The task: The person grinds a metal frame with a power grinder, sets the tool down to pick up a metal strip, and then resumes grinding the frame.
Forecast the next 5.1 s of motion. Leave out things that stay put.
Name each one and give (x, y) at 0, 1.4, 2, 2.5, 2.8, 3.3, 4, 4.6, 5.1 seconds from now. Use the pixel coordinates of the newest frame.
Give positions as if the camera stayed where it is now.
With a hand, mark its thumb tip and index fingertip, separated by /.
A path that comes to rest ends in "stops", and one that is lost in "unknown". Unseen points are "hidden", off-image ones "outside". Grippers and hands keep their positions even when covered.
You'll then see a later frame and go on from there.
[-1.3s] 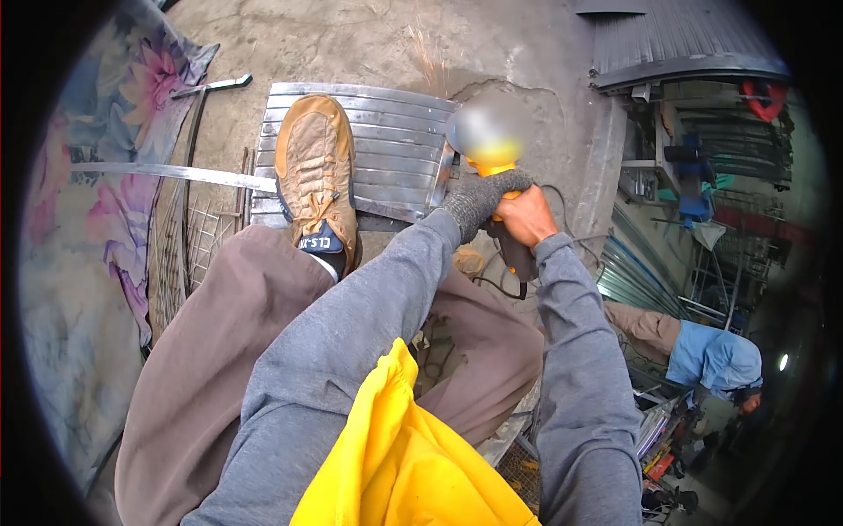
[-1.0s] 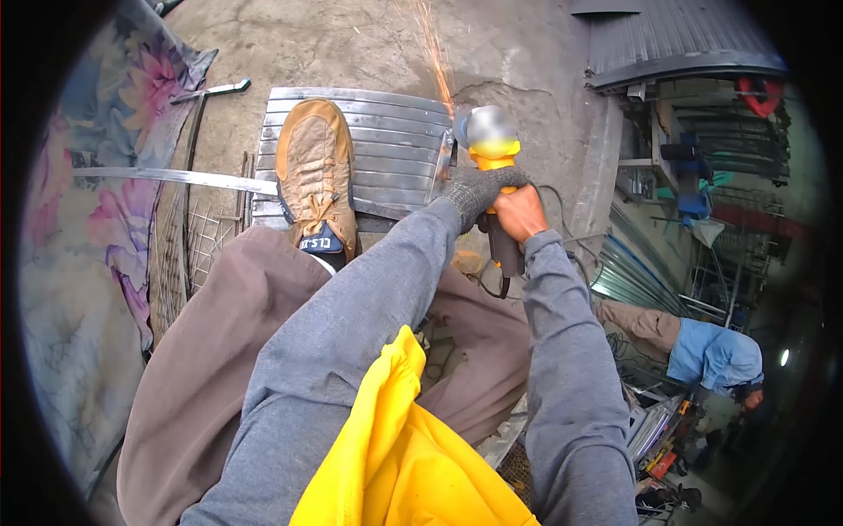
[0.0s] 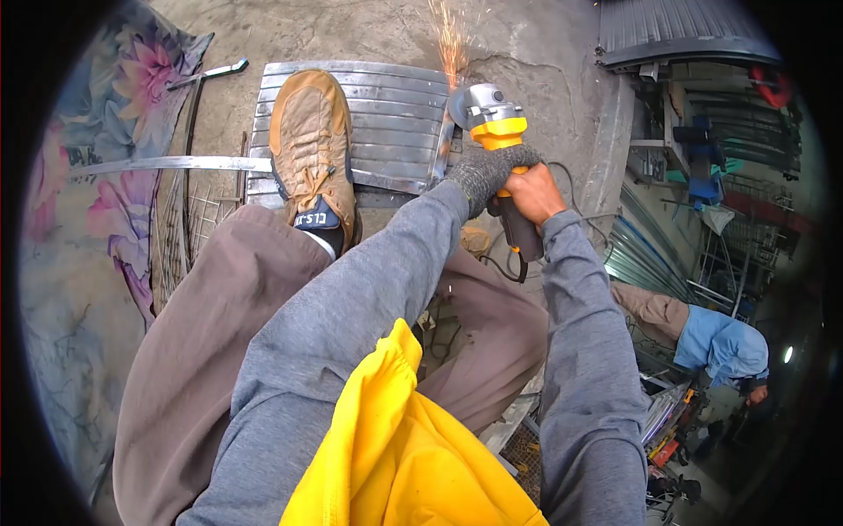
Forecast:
yellow angle grinder: (502, 145) (506, 140) (501, 138) (502, 137) (503, 134) (499, 135) (499, 129) stops
right hand: (496, 186)/(491, 180) (499, 187)/(491, 182) (494, 176)/(486, 175) (496, 172)/(486, 173) (497, 172)/(491, 173) (493, 166)/(489, 172) (494, 161)/(485, 163) (492, 160)/(489, 163) (495, 167)/(489, 166)

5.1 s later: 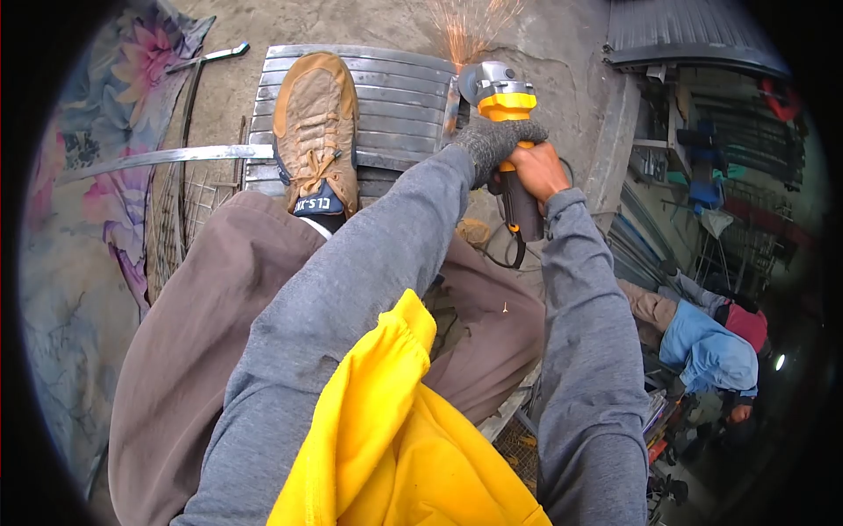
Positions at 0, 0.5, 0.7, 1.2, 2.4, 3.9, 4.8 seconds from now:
right hand: (502, 160)/(495, 158) (497, 165)/(490, 161) (499, 154)/(493, 153) (500, 146)/(492, 152) (500, 155)/(492, 153) (507, 164)/(497, 158) (514, 147)/(515, 145)

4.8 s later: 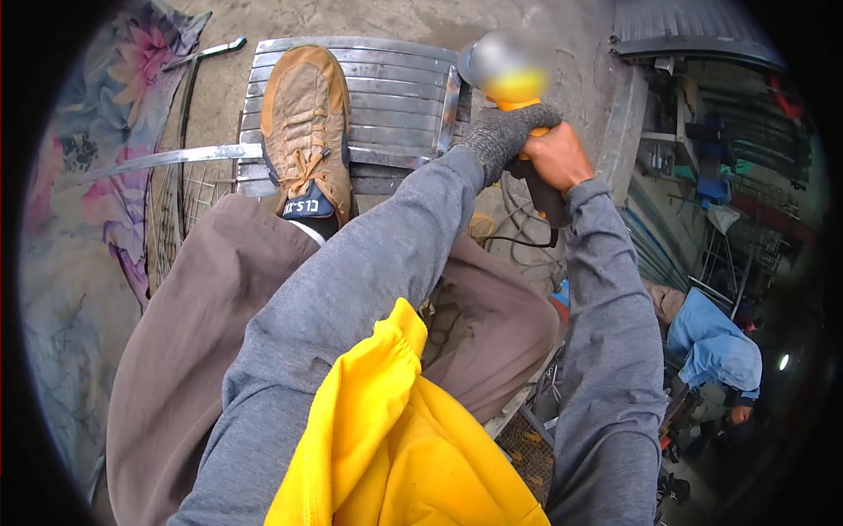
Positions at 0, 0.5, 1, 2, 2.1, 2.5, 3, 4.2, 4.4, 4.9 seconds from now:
left hand: (543, 118)/(547, 116) (536, 121)/(544, 121) (533, 127)/(544, 119) (532, 129)/(541, 119) (532, 127)/(542, 117) (530, 128)/(541, 117) (529, 126)/(543, 116) (528, 134)/(542, 122) (531, 128)/(545, 118) (521, 130)/(542, 113)
right hand: (517, 142)/(519, 139) (510, 147)/(505, 140) (507, 141)/(503, 135) (502, 145)/(498, 136) (502, 140)/(498, 136) (503, 145)/(498, 141) (503, 147)/(499, 139) stops

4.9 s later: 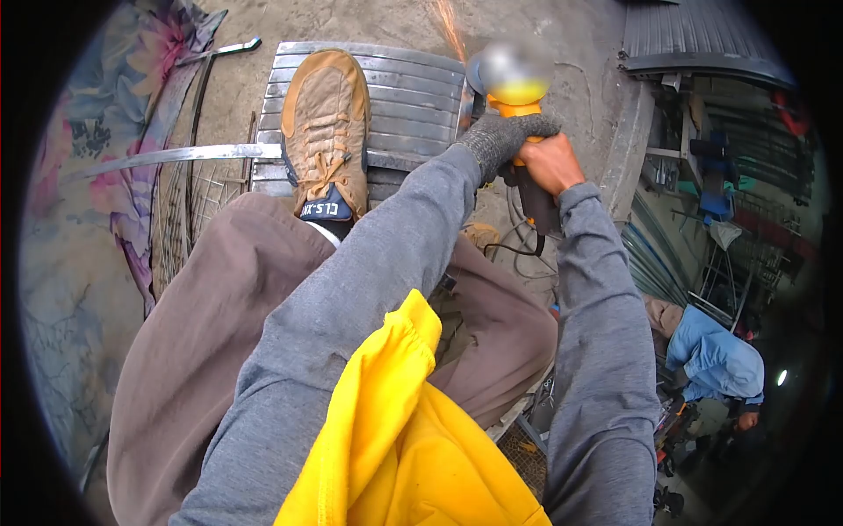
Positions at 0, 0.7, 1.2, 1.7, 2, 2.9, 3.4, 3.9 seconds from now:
left hand: (533, 144)/(553, 128) (540, 150)/(555, 142) (552, 145)/(558, 143) (552, 135)/(559, 133) (553, 138)/(548, 132) (557, 135)/(557, 130) (555, 126)/(546, 125) (543, 130)/(546, 122)
right hand: (515, 149)/(513, 146) (516, 159)/(515, 153) (523, 168)/(522, 157) (523, 157)/(519, 151) (525, 165)/(519, 156) (523, 158)/(520, 152) (517, 154)/(514, 147) (514, 153)/(508, 146)

